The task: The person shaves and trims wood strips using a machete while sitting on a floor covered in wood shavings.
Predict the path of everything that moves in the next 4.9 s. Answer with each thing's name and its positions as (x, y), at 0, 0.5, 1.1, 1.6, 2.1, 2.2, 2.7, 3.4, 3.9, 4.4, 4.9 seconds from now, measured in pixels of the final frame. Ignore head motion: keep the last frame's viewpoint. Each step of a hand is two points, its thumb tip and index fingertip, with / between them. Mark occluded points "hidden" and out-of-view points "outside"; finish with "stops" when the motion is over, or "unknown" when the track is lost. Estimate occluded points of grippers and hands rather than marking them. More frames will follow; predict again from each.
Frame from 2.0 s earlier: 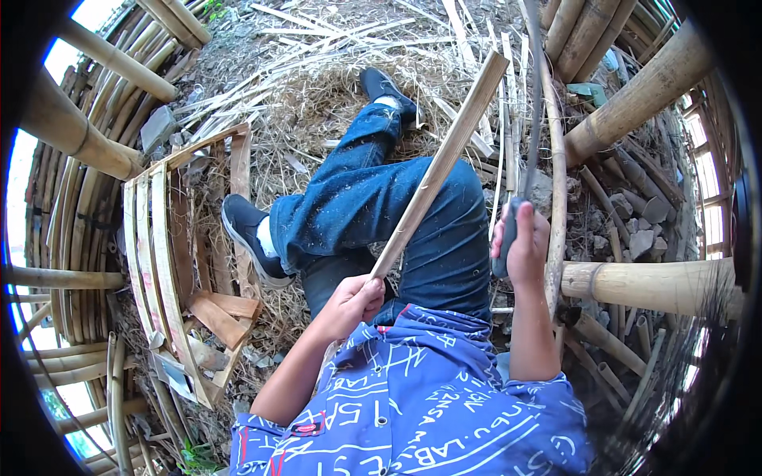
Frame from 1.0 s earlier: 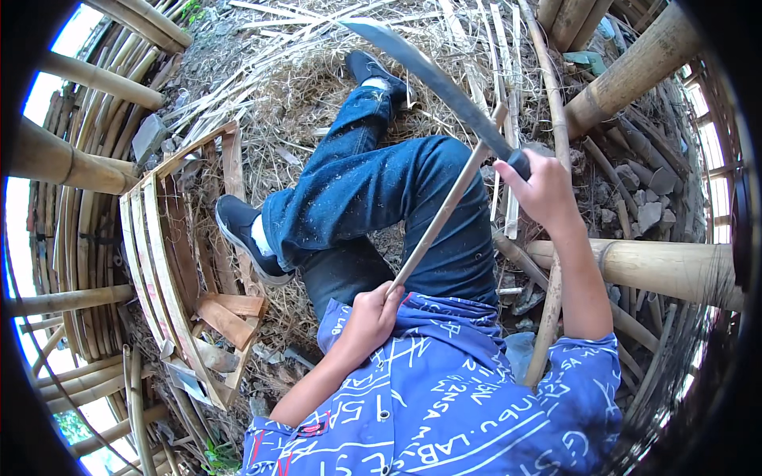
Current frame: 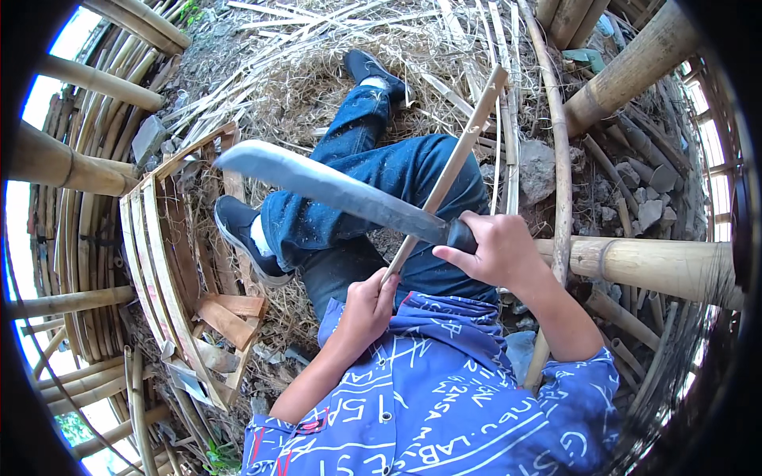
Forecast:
machete with black handle: (363, 201) (441, 114) (445, 122) (446, 109) (453, 103) (450, 104) (494, 96) (394, 175) (421, 156) (432, 142) (453, 113)
long flat bamboo strip: (424, 217) (411, 243) (413, 248) (416, 248) (413, 251) (414, 250) (410, 257) (426, 225) (430, 224) (434, 223) (441, 219)
left hand: (393, 273)/(392, 284) (381, 288)/(379, 296) (381, 292)/(374, 299) (383, 294)/(381, 302) (378, 301)/(376, 307) (378, 303)/(376, 308) (373, 304)/(372, 307) (411, 249)/(403, 268) (415, 244)/(406, 263) (416, 246)/(407, 267) (422, 241)/(414, 262)
right hand: (439, 245)/(476, 232) (481, 186)/(502, 194) (481, 196)/(502, 202) (481, 185)/(506, 189) (491, 168)/(512, 177) (492, 171)/(514, 179) (515, 165)/(526, 186) (448, 232)/(478, 227) (471, 200)/(498, 201) (482, 188)/(501, 194) (496, 165)/(513, 169)

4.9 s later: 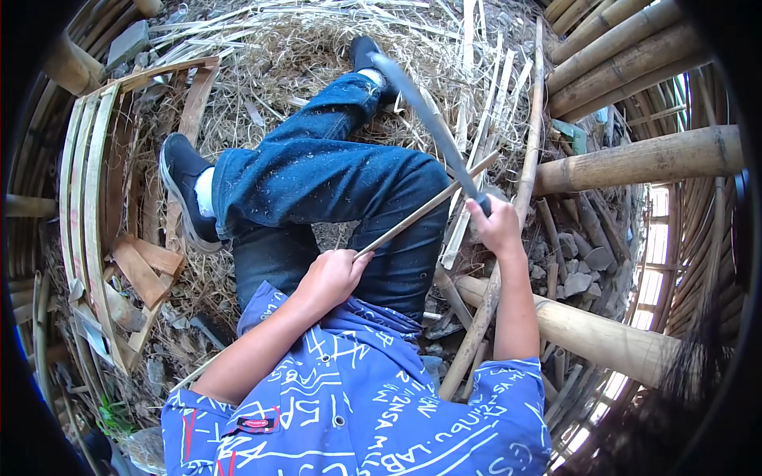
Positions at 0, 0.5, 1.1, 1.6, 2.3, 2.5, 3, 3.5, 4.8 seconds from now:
machete with black handle: (441, 137) (481, 106) (501, 163) (493, 173) (424, 144) (432, 129) (433, 126) (432, 125) (426, 142)
right hand: (462, 200)/(474, 208) (493, 165)/(497, 184) (491, 214)/(479, 235) (477, 223)/(470, 239) (450, 198)/(470, 206) (461, 183)/(477, 191) (464, 177)/(483, 189) (466, 176)/(485, 184) (470, 187)/(489, 197)

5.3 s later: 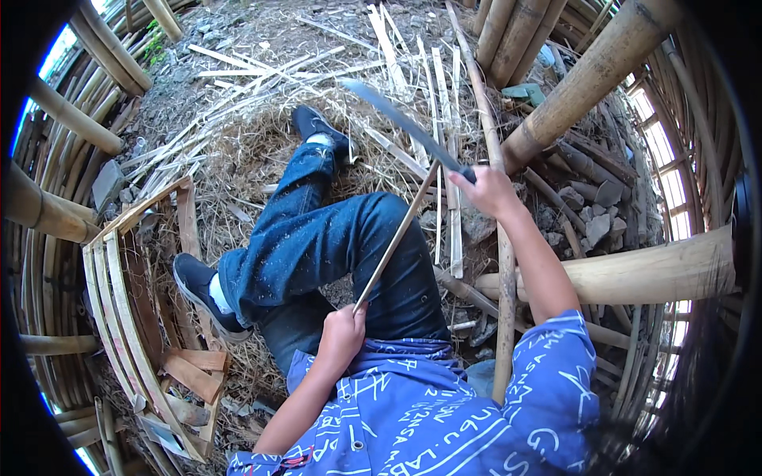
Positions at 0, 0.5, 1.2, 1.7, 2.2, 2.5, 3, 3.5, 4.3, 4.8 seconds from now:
machete with black handle: (417, 133) (367, 194) (426, 141) (344, 220) (389, 145) (386, 147) (366, 217) (374, 210) (395, 196) (397, 177)
left hand: (363, 301)/(360, 313) (363, 297)/(353, 321) (360, 300)/(348, 326) (367, 281)/(359, 310) (369, 283)/(360, 309) (368, 283)/(358, 311) (369, 280)/(360, 309) (370, 278)/(365, 306) (374, 277)/(363, 307) (376, 274)/(367, 303)
right hand: (449, 178)/(469, 185) (416, 234)/(442, 232) (451, 193)/(465, 210) (396, 257)/(424, 251) (424, 183)/(447, 194) (425, 190)/(447, 198) (420, 241)/(450, 230) (429, 232)/(456, 220) (448, 224)/(478, 213) (446, 209)/(475, 204)

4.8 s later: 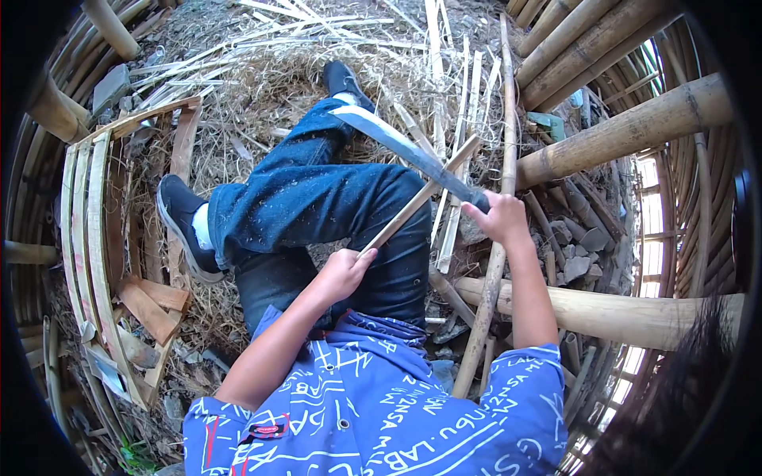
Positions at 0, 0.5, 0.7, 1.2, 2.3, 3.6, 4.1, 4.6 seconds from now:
machete with black handle: (419, 158) (412, 163) (447, 143) (452, 140) (464, 176) (431, 237) (380, 190) (354, 147)
long flat bamboo strip: (392, 227) (389, 227) (390, 230) (390, 223) (384, 228) (410, 223) (404, 165) (396, 123)
left hand: (374, 247)/(354, 274) (374, 246)/(354, 273) (374, 245)/(355, 272) (372, 245)/(355, 271) (355, 258)/(338, 284) (370, 281)/(349, 294) (376, 231)/(358, 254) (370, 194)/(358, 217)
right hand: (459, 203)/(484, 207) (451, 215)/(475, 216) (471, 201)/(490, 206) (477, 188)/(491, 202) (468, 214)/(475, 236) (519, 290)/(549, 283) (477, 220)/(497, 209) (456, 174)/(470, 167)

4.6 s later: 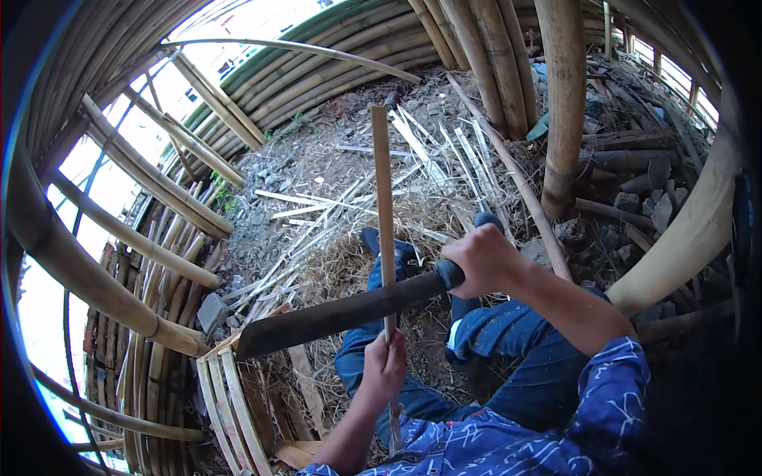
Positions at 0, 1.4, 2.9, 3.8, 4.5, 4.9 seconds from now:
machete with black handle: (369, 306) (447, 147) (397, 283) (393, 292) (420, 227) (452, 192)
long flat bamboo strip: (388, 274) (405, 291) (410, 290) (410, 301) (409, 314) (412, 318)
left hand: (397, 327)/(401, 344) (410, 330)/(407, 351) (405, 320)/(403, 329) (408, 333)/(407, 340) (407, 351)/(405, 357) (406, 357)/(403, 364)
right hand: (449, 275)/(457, 262) (485, 213)/(489, 215) (470, 275)/(474, 261) (467, 269)/(470, 261) (478, 241)/(483, 236) (498, 222)/(504, 219)

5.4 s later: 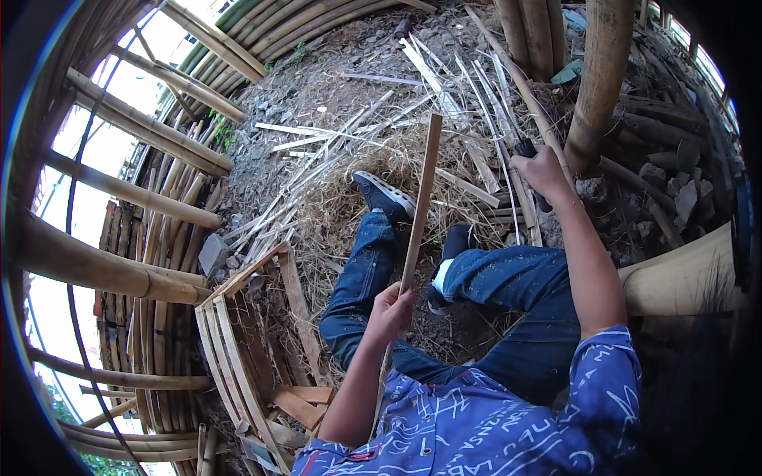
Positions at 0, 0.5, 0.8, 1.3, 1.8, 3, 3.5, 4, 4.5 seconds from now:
machete with black handle: (512, 123) (463, 165) (383, 243) (406, 199) (401, 224) (503, 103) (451, 108) (404, 236) (441, 158)
long flat bamboo strip: (412, 252) (403, 247) (413, 252) (408, 258) (411, 251) (388, 288) (414, 240) (419, 249) (429, 276)
left hand: (410, 285)/(412, 295) (396, 275)/(403, 301) (408, 279)/(410, 300) (407, 292)/(408, 310) (406, 286)/(402, 302) (383, 331)/(383, 344) (416, 280)/(418, 290) (418, 282)/(416, 288) (423, 307)/(418, 312)
right hand: (515, 158)/(521, 166) (477, 196)/(483, 197) (458, 245)/(463, 235) (476, 216)/(480, 208) (476, 217)/(480, 207) (532, 153)/(542, 153) (505, 178)/(512, 176) (472, 236)/(477, 225) (497, 193)/(503, 190)

